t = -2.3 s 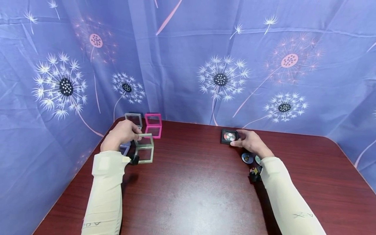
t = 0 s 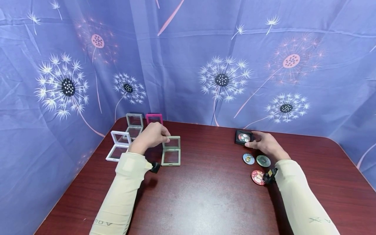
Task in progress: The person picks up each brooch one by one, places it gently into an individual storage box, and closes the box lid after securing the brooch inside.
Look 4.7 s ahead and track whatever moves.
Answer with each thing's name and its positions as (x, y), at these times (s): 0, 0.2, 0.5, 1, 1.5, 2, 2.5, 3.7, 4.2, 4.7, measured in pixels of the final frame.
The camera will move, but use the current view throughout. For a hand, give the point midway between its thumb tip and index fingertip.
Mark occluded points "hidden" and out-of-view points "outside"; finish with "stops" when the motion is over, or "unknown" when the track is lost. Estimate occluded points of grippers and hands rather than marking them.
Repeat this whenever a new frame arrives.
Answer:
black display box with brooch: (244, 137) (245, 137) (247, 137) (251, 138) (258, 139) (266, 139) stops
light green hinged display box: (171, 151) (172, 151) (175, 152) (180, 152) (187, 153) (193, 153) (196, 154) stops
left hand: (171, 139) (173, 140) (176, 140) (181, 140) (188, 141) (194, 142) (197, 141) (191, 160) stops
right hand: (251, 138) (252, 138) (254, 138) (258, 138) (266, 139) (273, 140) (277, 140) (283, 138) (284, 145) (276, 152)

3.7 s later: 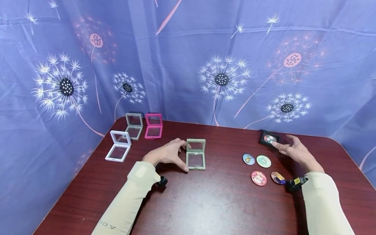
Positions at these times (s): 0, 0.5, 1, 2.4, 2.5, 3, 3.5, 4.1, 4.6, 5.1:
right hand: (283, 138) (285, 145) (276, 153) (266, 162) (265, 163) (267, 162) (269, 161) (267, 163) (267, 159) (266, 158)

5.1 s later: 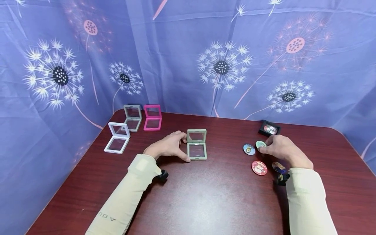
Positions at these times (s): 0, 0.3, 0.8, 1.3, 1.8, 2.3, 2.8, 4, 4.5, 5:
round mint green brooch: (261, 146) (261, 145) (259, 145) (255, 142) (244, 142) (235, 144) (228, 146) (217, 149) (215, 148) (211, 148)
right hand: (266, 150) (265, 149) (263, 148) (258, 144) (248, 144) (238, 146) (232, 148) (221, 151) (219, 150) (215, 149)

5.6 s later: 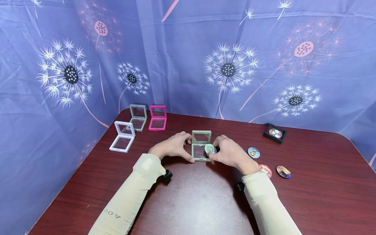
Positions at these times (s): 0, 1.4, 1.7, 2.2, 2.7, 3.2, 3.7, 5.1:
round mint green brooch: (210, 149) (203, 149) (202, 149) stops
right hand: (214, 152) (207, 150) (206, 151) stops

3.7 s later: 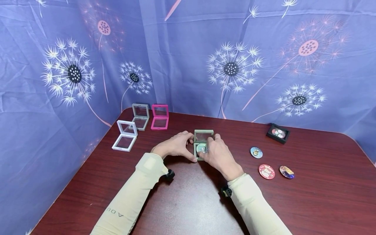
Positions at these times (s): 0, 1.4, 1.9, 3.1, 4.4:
right hand: (207, 150) (206, 153) (208, 147) (214, 134) (214, 138)

